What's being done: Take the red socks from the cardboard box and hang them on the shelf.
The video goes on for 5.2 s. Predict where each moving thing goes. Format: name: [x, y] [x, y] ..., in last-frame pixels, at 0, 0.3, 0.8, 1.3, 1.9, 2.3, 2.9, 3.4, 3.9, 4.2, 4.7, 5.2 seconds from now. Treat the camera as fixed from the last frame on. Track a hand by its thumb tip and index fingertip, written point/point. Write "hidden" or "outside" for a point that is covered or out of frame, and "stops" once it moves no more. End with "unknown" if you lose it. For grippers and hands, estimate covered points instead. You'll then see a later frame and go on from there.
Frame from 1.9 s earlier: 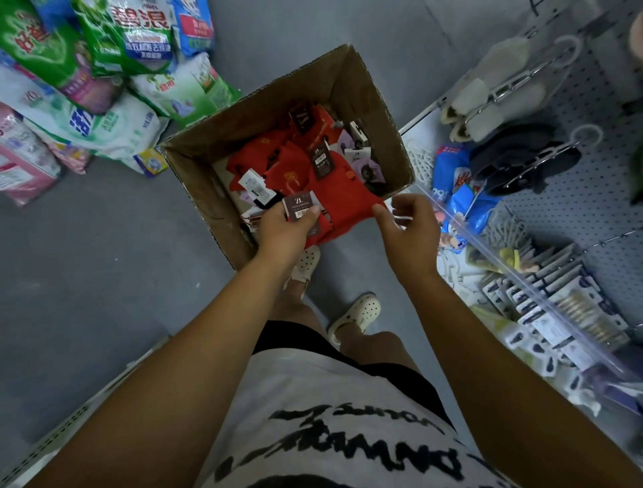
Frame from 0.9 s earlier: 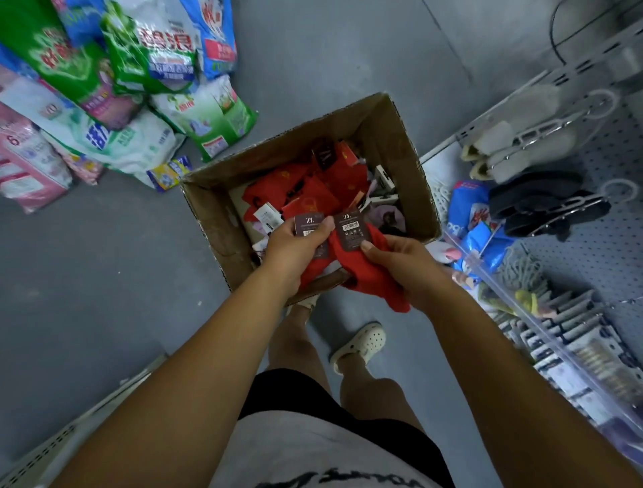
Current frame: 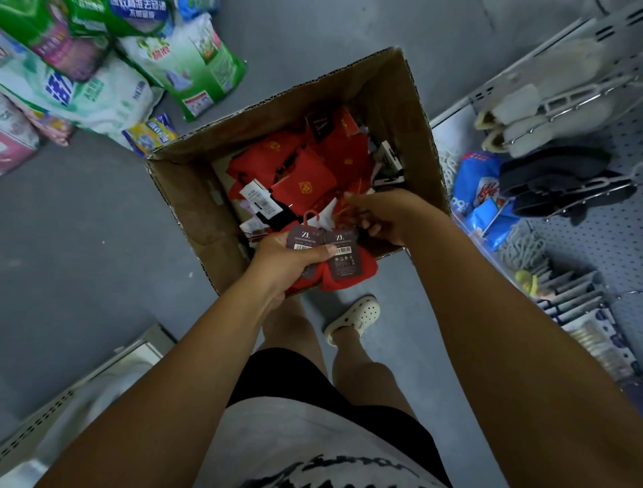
red socks with brown label: [304, 270] [303, 269] [297, 257] [285, 264] [348, 307] [517, 469] outside hidden hidden hidden hidden hidden
red socks with brown label: [348, 266] [346, 264] [339, 257] [331, 255] [392, 296] [535, 423] outside outside hidden hidden hidden hidden
left hand: [334, 251]/[327, 240] [329, 246]/[322, 235] [320, 237]/[312, 225] [311, 250]/[306, 234] [471, 429]/[474, 403] outside unknown
right hand: [345, 196]/[355, 213] [353, 206]/[357, 216] [343, 208]/[348, 218] [359, 189]/[354, 215] [557, 400]/[535, 383] outside unknown

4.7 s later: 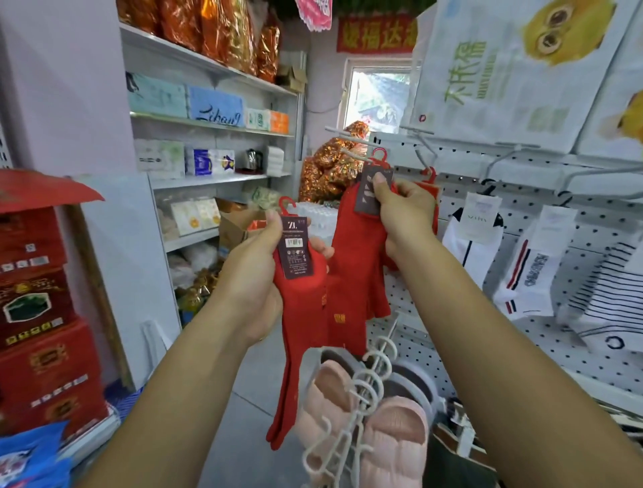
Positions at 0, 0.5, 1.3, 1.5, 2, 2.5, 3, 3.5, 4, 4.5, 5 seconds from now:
red socks with brown label: [301, 317] [298, 304] [356, 330] [358, 297] [353, 257] [351, 259] [341, 257] [341, 257] hidden hidden hidden
red socks with brown label: [355, 260] [353, 255] [356, 246] [356, 246] [356, 246] [356, 246] [356, 246] [356, 246] hidden hidden hidden
left hand: [275, 211]/[309, 227] [278, 214]/[307, 223] [353, 239]/[359, 234] [347, 194]/[343, 188] [346, 151]/[348, 142] [342, 152]/[346, 144] [306, 276]/[305, 249] outside outside outside outside
right hand: [375, 177]/[372, 181] [376, 191]/[387, 192] [375, 261]/[370, 259] [385, 229]/[384, 232] [366, 192]/[369, 199] [359, 202]/[367, 210] [386, 282]/[396, 251] outside outside outside outside

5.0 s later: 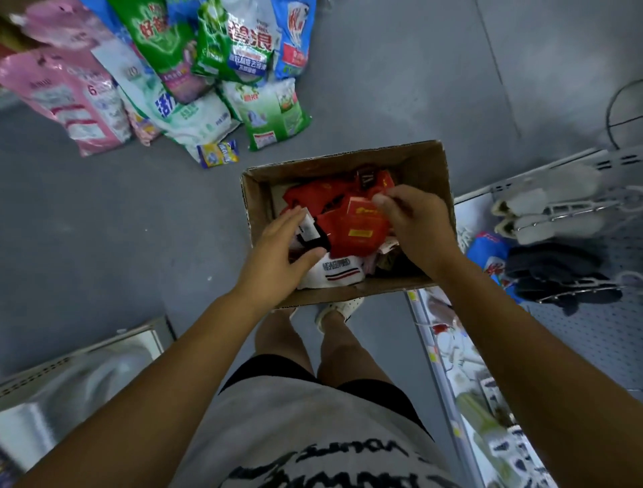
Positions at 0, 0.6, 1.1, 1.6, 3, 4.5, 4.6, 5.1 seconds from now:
red socks with red and gold label: [360, 226] [282, 256] [277, 261] [322, 257] [547, 370] hidden hidden hidden
red socks with brown label and gold diamond emblem: [336, 224] [343, 220] [337, 221] [376, 245] outside hidden hidden hidden
left hand: [323, 248]/[305, 208] [282, 231]/[284, 232] [275, 235]/[275, 234] [315, 238]/[327, 239] outside unknown
right hand: [374, 199]/[374, 206] [359, 205]/[370, 201] [346, 212]/[349, 214] [397, 244]/[378, 236] outside unknown

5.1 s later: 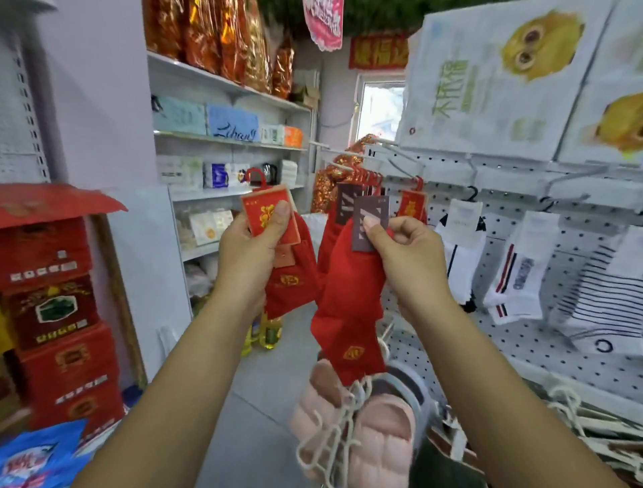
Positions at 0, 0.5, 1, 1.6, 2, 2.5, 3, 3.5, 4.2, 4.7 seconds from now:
red socks with red and gold label: [283, 254] [307, 210] [302, 224] [383, 283] [408, 245] [399, 235] [404, 236] [417, 247] hidden hidden
red socks with brown label and gold diamond emblem: [352, 297] [350, 256] [340, 257] [348, 274] [348, 274] [348, 274] [348, 274] [348, 274] hidden hidden
left hand: [285, 203]/[288, 211] [314, 168]/[316, 165] [301, 183]/[306, 181] [372, 230]/[385, 243] [397, 167]/[390, 154] [390, 163]/[392, 161] [390, 174]/[392, 160] [350, 369]/[348, 333] outside outside
right hand: [365, 217]/[370, 233] [353, 184]/[354, 196] [357, 199]/[358, 205] [410, 250]/[404, 256] [432, 215]/[428, 221] [417, 206]/[414, 213] [420, 216]/[433, 211] [424, 372]/[420, 340] outside outside

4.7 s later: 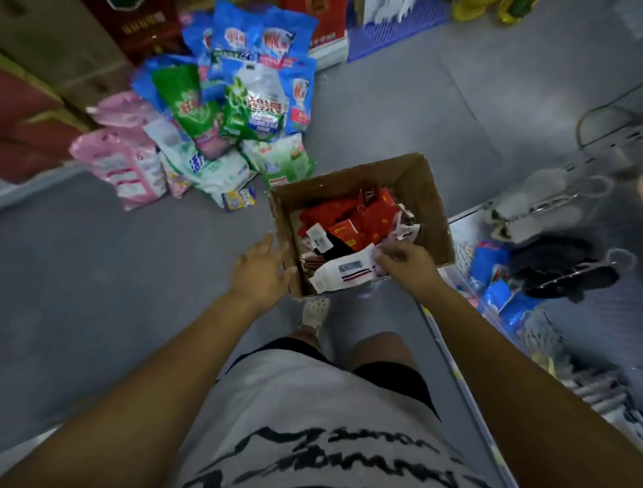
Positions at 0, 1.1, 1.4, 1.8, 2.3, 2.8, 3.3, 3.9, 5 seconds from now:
red socks with brown label and gold emblem: hidden [350, 207] [359, 222] [335, 242] [330, 247] [327, 216] [376, 137] [480, 338] hidden
red socks with brown label: [376, 209] [376, 209] [376, 209] [376, 209] [365, 214] [391, 191] [417, 213] [525, 369] hidden
left hand: [294, 266]/[287, 239] [305, 237]/[287, 227] [344, 209]/[344, 216] [332, 230]/[337, 234] [324, 239]/[323, 234] [316, 208]/[323, 201] [369, 111]/[384, 96] [471, 327]/[485, 313] unknown
right hand: [371, 256]/[380, 256] [351, 216]/[348, 216] [370, 228]/[359, 221] [375, 200]/[375, 203] [360, 195]/[362, 199] [406, 167]/[401, 181] [448, 168]/[416, 185] outside/[634, 332] unknown

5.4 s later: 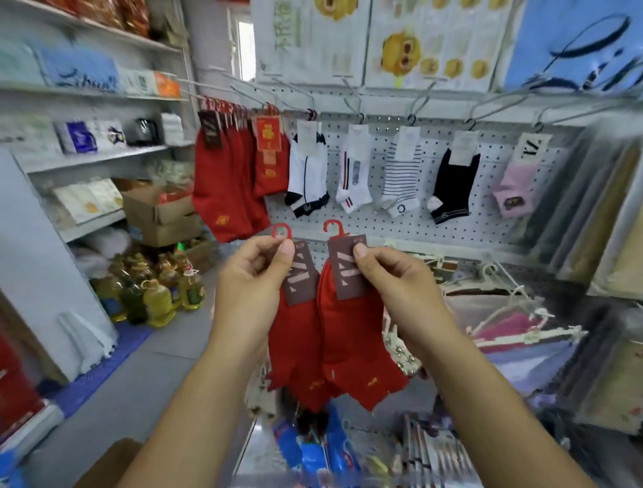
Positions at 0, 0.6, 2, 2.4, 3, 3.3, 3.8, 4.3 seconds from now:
red socks with brown label and gold emblem: [295, 332] [210, 214] [191, 188] [207, 180] [205, 168] [204, 177] [210, 179] [210, 179]
red socks with brown label: [354, 327] [257, 213] [226, 179] [232, 180] stops
left hand: [289, 243]/[291, 243] [193, 143]/[195, 139] [175, 117]/[180, 117] [197, 112]/[199, 108] [182, 91]/[184, 89] [181, 90]/[183, 90] [183, 144]/[185, 136] [169, 306]/[172, 295]
right hand: [359, 252]/[344, 267] [257, 150]/[255, 160] [213, 119]/[218, 121] [210, 120]/[209, 127] [208, 110]/[209, 119] [209, 119]/[212, 129] [220, 148]/[229, 142] [241, 301]/[240, 279]

